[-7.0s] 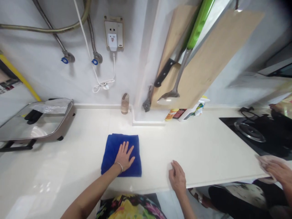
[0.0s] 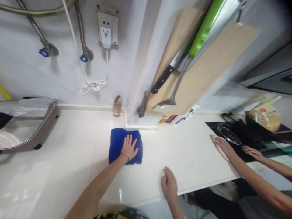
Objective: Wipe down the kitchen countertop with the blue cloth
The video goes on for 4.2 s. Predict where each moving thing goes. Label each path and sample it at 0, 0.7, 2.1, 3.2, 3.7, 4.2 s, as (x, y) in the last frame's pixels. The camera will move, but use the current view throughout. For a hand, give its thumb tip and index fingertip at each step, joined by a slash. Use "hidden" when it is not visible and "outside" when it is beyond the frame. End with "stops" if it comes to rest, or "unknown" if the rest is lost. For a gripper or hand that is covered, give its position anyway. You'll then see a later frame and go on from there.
blue cloth: (126, 146) (102, 158) (111, 154) (140, 173) stops
left hand: (138, 149)/(136, 139) (113, 157)/(114, 147) (122, 153)/(121, 143) (123, 177)/(123, 164) (128, 151)/(124, 144) (129, 151)/(127, 150)
right hand: (165, 177)/(165, 170) (164, 177)/(165, 170) (164, 177)/(164, 170) (165, 176)/(164, 169) (157, 156)/(157, 156) (160, 155)/(157, 155)

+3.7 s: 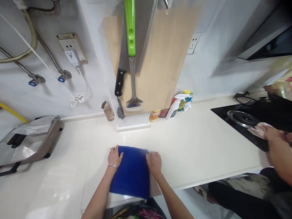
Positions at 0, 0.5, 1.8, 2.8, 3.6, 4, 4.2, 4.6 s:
blue cloth: (131, 172) (130, 172) (131, 172) (171, 169) (162, 134) (161, 129) (162, 133) (167, 152)
left hand: (121, 152)/(117, 146) (121, 152)/(119, 151) (98, 164)/(95, 156) (99, 161)/(93, 156) (101, 160)/(93, 156) stops
right hand: (148, 154)/(149, 154) (149, 153)/(148, 153) (121, 175)/(118, 165) (163, 159)/(174, 155) (156, 132)/(157, 126) (155, 127)/(155, 123) (157, 131)/(158, 126) (161, 148)/(165, 142)

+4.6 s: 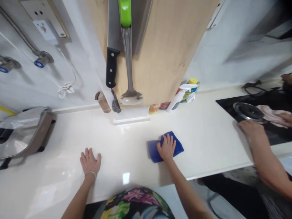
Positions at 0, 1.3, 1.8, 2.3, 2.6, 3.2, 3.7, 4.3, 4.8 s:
blue cloth: (166, 147) (188, 167) (145, 168) (129, 160) (105, 168) (95, 165) (99, 133) (99, 129) (91, 158)
left hand: (98, 154)/(90, 149) (101, 154)/(92, 149) (102, 157)/(97, 150) (126, 168)/(125, 155) (99, 176)/(101, 162) (108, 171)/(110, 159) (109, 134)/(110, 127) (109, 130)/(109, 123) (105, 158)/(103, 148)
right hand: (160, 143)/(164, 136) (185, 162)/(191, 154) (143, 163)/(149, 154) (136, 162)/(137, 152) (151, 166)/(152, 158) (152, 169)/(152, 160) stops

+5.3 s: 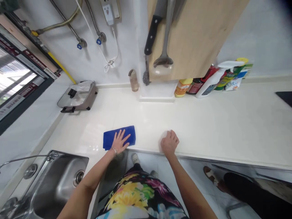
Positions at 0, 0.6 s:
blue cloth: (120, 137) (134, 137)
left hand: (128, 143)/(130, 135) (144, 144)/(147, 135)

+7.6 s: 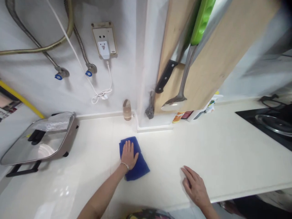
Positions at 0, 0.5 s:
blue cloth: (134, 159) (133, 140)
left hand: (136, 152)/(132, 142) (136, 134)/(134, 128)

